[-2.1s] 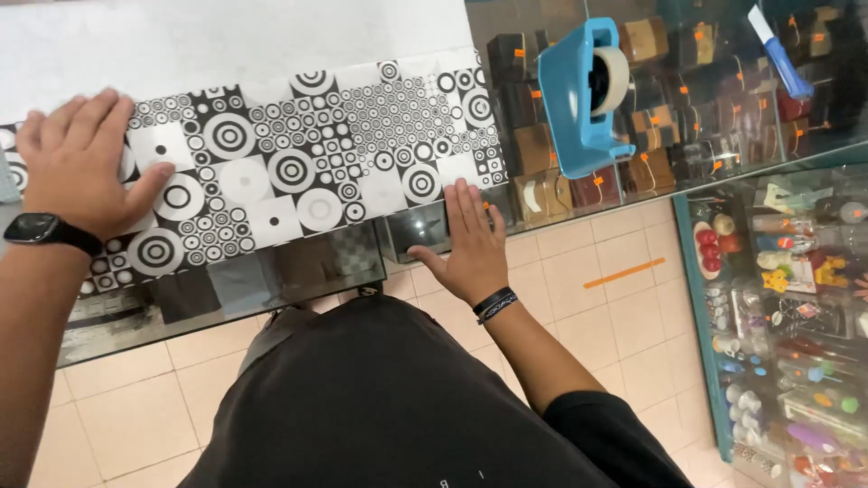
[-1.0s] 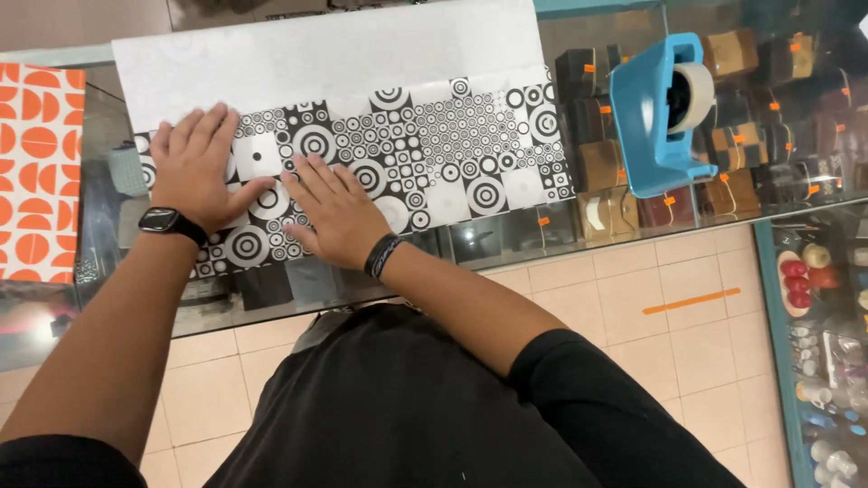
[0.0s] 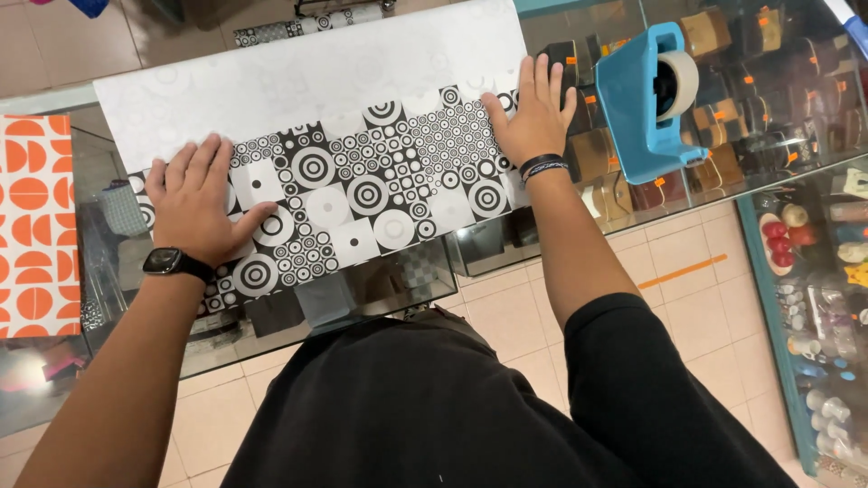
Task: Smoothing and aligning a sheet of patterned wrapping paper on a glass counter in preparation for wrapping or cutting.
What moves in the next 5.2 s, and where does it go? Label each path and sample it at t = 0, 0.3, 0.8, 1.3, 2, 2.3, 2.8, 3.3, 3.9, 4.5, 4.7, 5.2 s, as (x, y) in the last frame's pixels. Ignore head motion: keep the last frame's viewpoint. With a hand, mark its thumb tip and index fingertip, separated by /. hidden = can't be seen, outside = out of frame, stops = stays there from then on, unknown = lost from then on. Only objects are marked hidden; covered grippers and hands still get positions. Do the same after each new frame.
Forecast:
left hand: (272, 205)/(227, 142) (272, 203)/(227, 140) (271, 207)/(225, 141) (276, 211)/(232, 145) (302, 268)/(337, 246) (342, 264)/(371, 237) (348, 266)/(375, 247) (313, 317)/(341, 268) (228, 382)/(220, 308) (199, 331)/(208, 314) (201, 318)/(212, 316) (269, 208)/(248, 186)
right hand: (487, 94)/(528, 59) (344, 241)/(361, 171) (447, 250)/(481, 187) (387, 249)/(392, 188) (335, 184)/(357, 124) (344, 178)/(357, 128) (376, 252)/(384, 203) (445, 273)/(463, 223) (516, 236)/(545, 198) (517, 229)/(555, 187) (447, 248)/(454, 198) (413, 266)/(412, 216)

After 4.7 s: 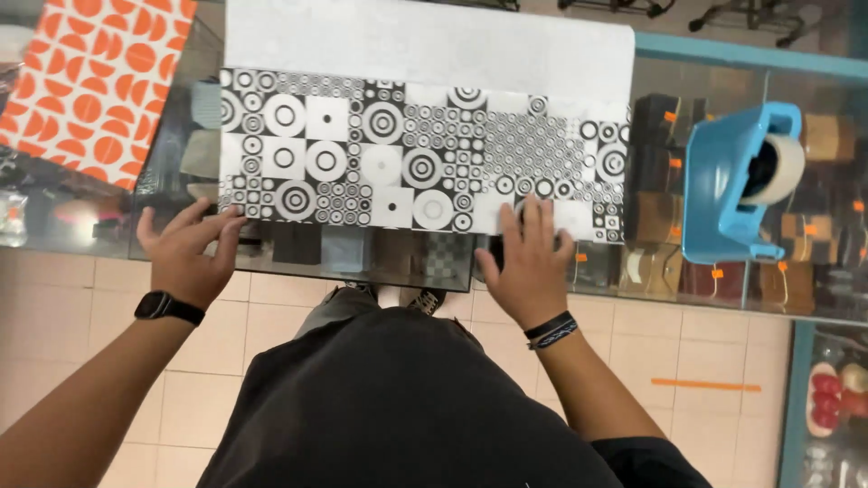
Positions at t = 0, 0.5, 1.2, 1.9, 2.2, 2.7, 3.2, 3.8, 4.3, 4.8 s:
black-and-white patterned wrapping paper: (423, 115) (416, 114) (400, 103) (403, 110) (395, 117) (388, 137) (386, 160) (399, 193) (391, 215) (359, 204)
left hand: (234, 223)/(243, 226) (331, 150)/(322, 122) (347, 141)/(337, 78) (342, 141)/(330, 76) (336, 147)/(332, 95) (386, 167)/(400, 121) (432, 225)/(458, 170) (409, 265)/(434, 219) (383, 293)/(410, 256) (299, 228)/(334, 213)
right hand: (478, 251)/(505, 205) (440, 254)/(457, 206) (406, 241)/(430, 208) (486, 233)/(476, 220) (464, 246)/(457, 240) (446, 275)/(440, 269) (437, 305)/(430, 309) (429, 345)/(438, 358) (438, 376)/(441, 378) (436, 360)/(429, 359)

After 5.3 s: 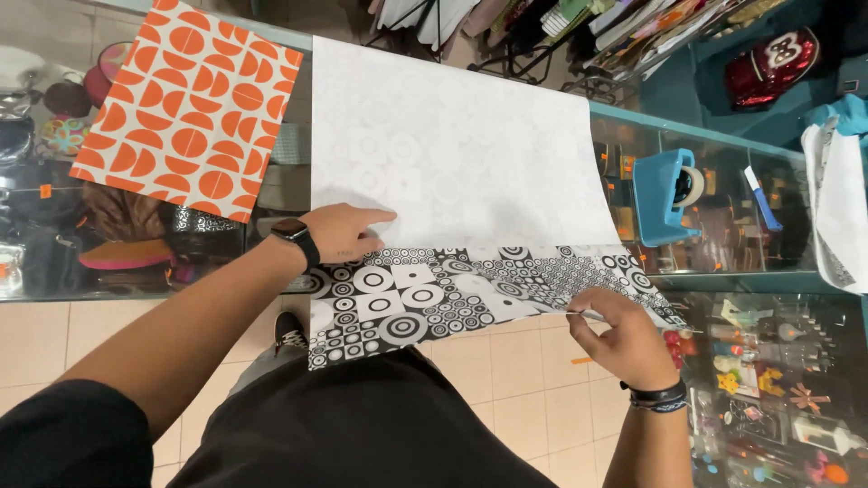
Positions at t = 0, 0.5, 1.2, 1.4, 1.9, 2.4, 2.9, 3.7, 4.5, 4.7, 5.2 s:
black-and-white patterned wrapping paper: (464, 210) (458, 170) (456, 153) (453, 156) (460, 154) (439, 138) (449, 138) (418, 124) (424, 124) (443, 136) (452, 136)
left hand: (378, 237)/(393, 212) (346, 251)/(350, 206) (293, 220)/(301, 213) (273, 184)/(283, 180) (388, 160)/(398, 142) (406, 155)/(414, 141) (405, 141)/(425, 141) (396, 137)/(419, 141) (396, 134)/(426, 141) (396, 142)/(416, 136) (440, 161)/(437, 122)
right hand: (573, 320)/(571, 308) (579, 239)/(578, 229) (499, 149)/(491, 140) (500, 145)/(490, 136) (498, 152)/(494, 139) (421, 218)/(442, 185) (496, 199)/(527, 193) (371, 218)/(402, 175) (361, 219)/(390, 180) (462, 206)/(496, 189) (439, 231)/(477, 197)

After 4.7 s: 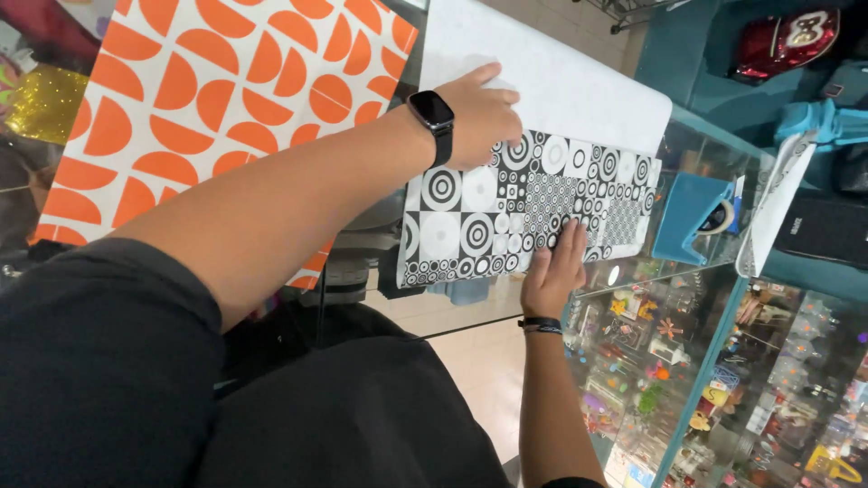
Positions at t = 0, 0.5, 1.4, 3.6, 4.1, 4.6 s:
black-and-white patterned wrapping paper: (542, 156) (549, 154) (547, 158) (529, 207) (543, 206) (559, 184)
left hand: (488, 156)/(512, 149) (525, 180)/(536, 129) (529, 193)/(534, 146) unknown
right hand: (547, 252)/(574, 222) (511, 268)/(552, 228) (515, 270)/(550, 229) (508, 270)/(547, 226) (494, 279)/(531, 227) (404, 295)/(444, 228)

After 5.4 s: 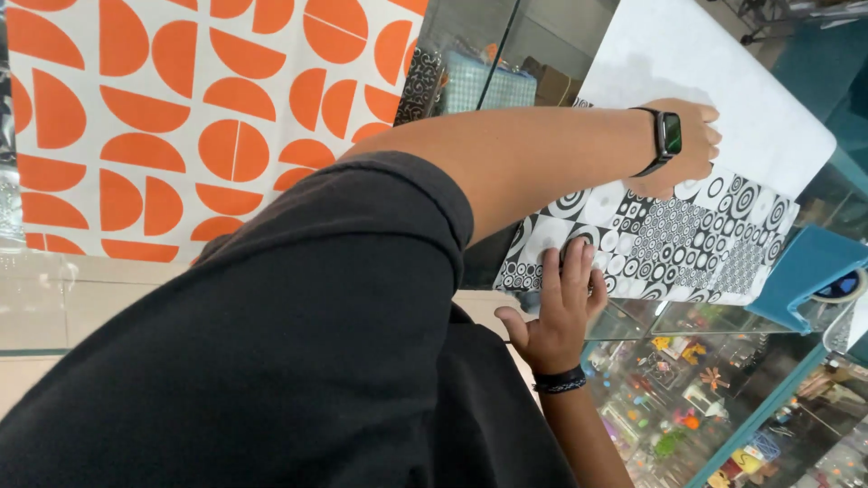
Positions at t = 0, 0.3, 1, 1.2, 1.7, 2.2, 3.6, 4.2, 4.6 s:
black-and-white patterned wrapping paper: (671, 169) (675, 180) (689, 190) (690, 194) (687, 196) (684, 196) (703, 196) stops
left hand: (665, 201)/(695, 172) (661, 206)/(690, 178) (663, 197)/(687, 183) (658, 186)/(680, 187) (658, 197)/(679, 190) (661, 204)/(679, 191) (653, 198)/(662, 143) (648, 198)/(658, 150) (652, 202)/(668, 150)
right hand: (496, 316)/(550, 252) (478, 332)/(505, 278) (474, 331)/(505, 283) (474, 331)/(506, 284) (473, 328)/(506, 287) (476, 329)/(504, 287) (479, 323)/(503, 291) stops

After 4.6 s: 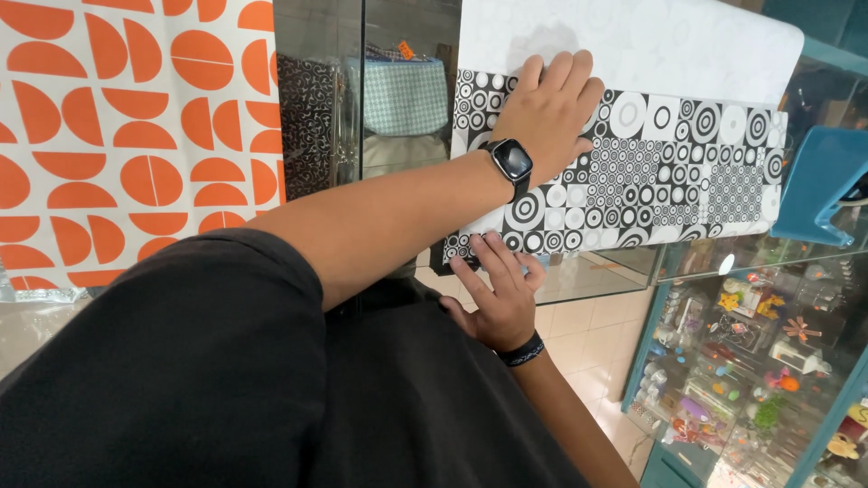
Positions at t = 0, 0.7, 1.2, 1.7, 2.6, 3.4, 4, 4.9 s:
black-and-white patterned wrapping paper: (617, 115) (622, 123) (617, 126) (628, 139) (632, 131) (671, 146) (657, 138) (626, 115)
left hand: (591, 140)/(583, 84) (598, 162)/(609, 71) (591, 176)/(607, 71) (581, 185)/(601, 76) (583, 193)/(602, 82) (546, 176)/(580, 79) (587, 128)/(581, 88) (585, 133)/(587, 86)
right hand: (440, 293)/(453, 260) (438, 288)/(455, 252) (427, 295)/(444, 252) (462, 279)/(491, 256) (653, 246)/(686, 243) (715, 245)/(732, 237) (720, 177)/(737, 165) (623, 108)/(656, 98)

